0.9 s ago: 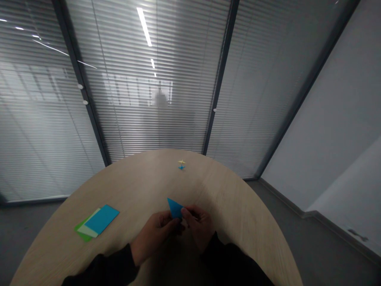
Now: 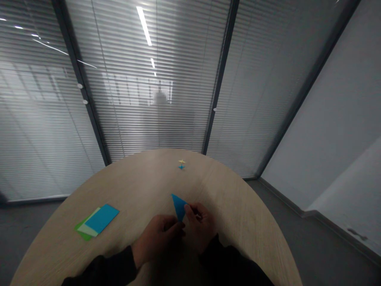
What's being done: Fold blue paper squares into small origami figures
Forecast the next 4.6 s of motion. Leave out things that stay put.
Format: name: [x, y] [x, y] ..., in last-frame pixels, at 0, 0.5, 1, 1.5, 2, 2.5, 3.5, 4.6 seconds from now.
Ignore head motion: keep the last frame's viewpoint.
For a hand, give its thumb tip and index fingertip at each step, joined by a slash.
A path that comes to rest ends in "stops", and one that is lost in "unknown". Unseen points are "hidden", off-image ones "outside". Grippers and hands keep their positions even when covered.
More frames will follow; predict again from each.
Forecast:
folded blue origami paper: [179, 207] [184, 203] [179, 204] [172, 210] [172, 214] [176, 215] [182, 217] [174, 209]
left hand: [186, 223]/[184, 235] [184, 222]/[183, 235] [179, 216]/[179, 229] [172, 206]/[172, 217] [171, 207]/[171, 217] [174, 213]/[172, 226] [173, 213]/[173, 223] [171, 205]/[173, 212]
right hand: [187, 205]/[185, 210] [190, 201]/[188, 208] [186, 205]/[184, 211] [177, 213]/[175, 221] [174, 222]/[173, 229] [177, 217]/[177, 220] [183, 208]/[183, 213] [179, 213]/[178, 216]

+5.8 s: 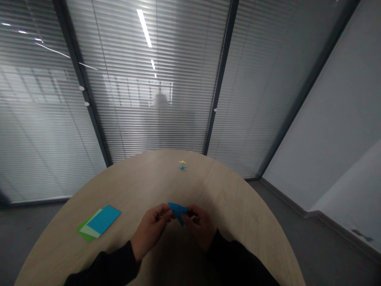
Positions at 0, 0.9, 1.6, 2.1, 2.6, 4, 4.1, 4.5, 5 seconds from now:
folded blue origami paper: [178, 212] [179, 215] [180, 217] [180, 218] [178, 217] [178, 220] [178, 220] [178, 220] [178, 216]
left hand: [173, 211]/[176, 216] [174, 213]/[176, 218] [176, 218]/[176, 222] [176, 217]/[176, 222] [176, 218]/[177, 216] [177, 216]/[175, 217] [177, 216]/[175, 217] stops
right hand: [182, 213]/[182, 217] [181, 215]/[180, 218] [183, 220]/[180, 217] [184, 218]/[178, 212] [184, 216]/[180, 218] [181, 215]/[183, 210] [181, 215]/[181, 209] [180, 215]/[181, 218] [182, 213]/[182, 216]

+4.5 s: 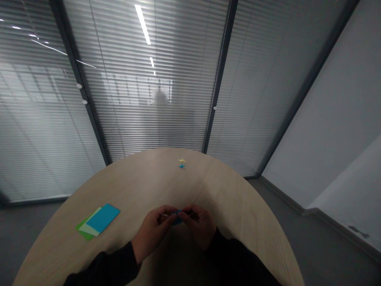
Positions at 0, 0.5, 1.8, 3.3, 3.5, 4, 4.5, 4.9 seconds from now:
folded blue origami paper: [177, 218] [177, 214] [176, 208] [175, 214] [175, 212] [178, 212] stops
left hand: [177, 214]/[179, 214] [177, 211]/[178, 217] [174, 210]/[177, 214] [176, 220]/[179, 224] [176, 217]/[179, 220] [175, 215]/[179, 216] stops
right hand: [180, 213]/[180, 215] [181, 211]/[181, 214] [178, 215]/[178, 215] [177, 222]/[176, 217] [178, 218]/[176, 217] [180, 216]/[181, 206] [179, 216]/[179, 213] [178, 216]/[178, 215]

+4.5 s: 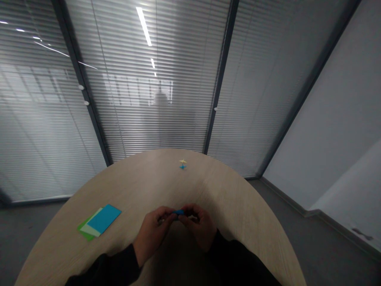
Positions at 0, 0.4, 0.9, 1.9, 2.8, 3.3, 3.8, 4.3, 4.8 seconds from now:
folded blue origami paper: [179, 213] [179, 212] [179, 212] [177, 216] [177, 217] [179, 215] [180, 215] [180, 219] [182, 221]
left hand: [176, 214]/[178, 216] [175, 212]/[178, 215] [177, 215]/[178, 219] [176, 215]/[178, 220] [180, 222]/[181, 226] [176, 216]/[178, 223] [177, 214]/[177, 222] [178, 217]/[179, 225] [181, 220]/[182, 228]

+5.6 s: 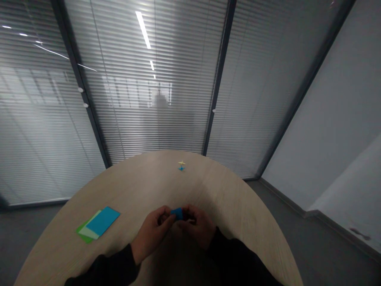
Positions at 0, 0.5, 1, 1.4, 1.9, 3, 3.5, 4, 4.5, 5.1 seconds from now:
folded blue origami paper: [177, 214] [176, 213] [175, 211] [175, 213] [176, 218] stops
left hand: [176, 216]/[173, 224] [177, 216]/[178, 222] [177, 215]/[181, 218] [178, 215]/[182, 222] [176, 215]/[182, 225] [178, 216]/[179, 229] [177, 214]/[179, 228] [175, 213]/[176, 229] [178, 215]/[178, 226] [178, 216]/[179, 227]
right hand: [178, 220]/[178, 217] [180, 217]/[181, 213] [180, 214]/[180, 212] [180, 214]/[180, 215] [182, 217]/[178, 218] [182, 222]/[178, 224] [183, 221]/[179, 224] [183, 223]/[179, 225] [184, 222]/[179, 225] [178, 219]/[181, 221]

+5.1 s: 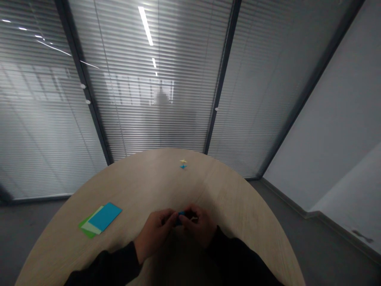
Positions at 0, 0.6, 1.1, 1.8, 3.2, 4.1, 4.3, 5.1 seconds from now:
folded blue origami paper: [180, 218] [179, 219] [178, 213] [182, 208] [183, 208] [180, 206] [179, 205] [183, 209]
left hand: [179, 213]/[180, 224] [177, 216]/[178, 223] [177, 214]/[180, 210] [177, 214]/[178, 215] [183, 214]/[183, 213] [177, 208]/[176, 217] [176, 208]/[176, 216] [180, 212]/[178, 220]
right hand: [180, 216]/[182, 219] [181, 219]/[183, 220] [183, 214]/[181, 213] [183, 213]/[184, 213] [183, 208]/[192, 210] [180, 211]/[184, 207] [181, 211]/[184, 208] [184, 211]/[189, 212]

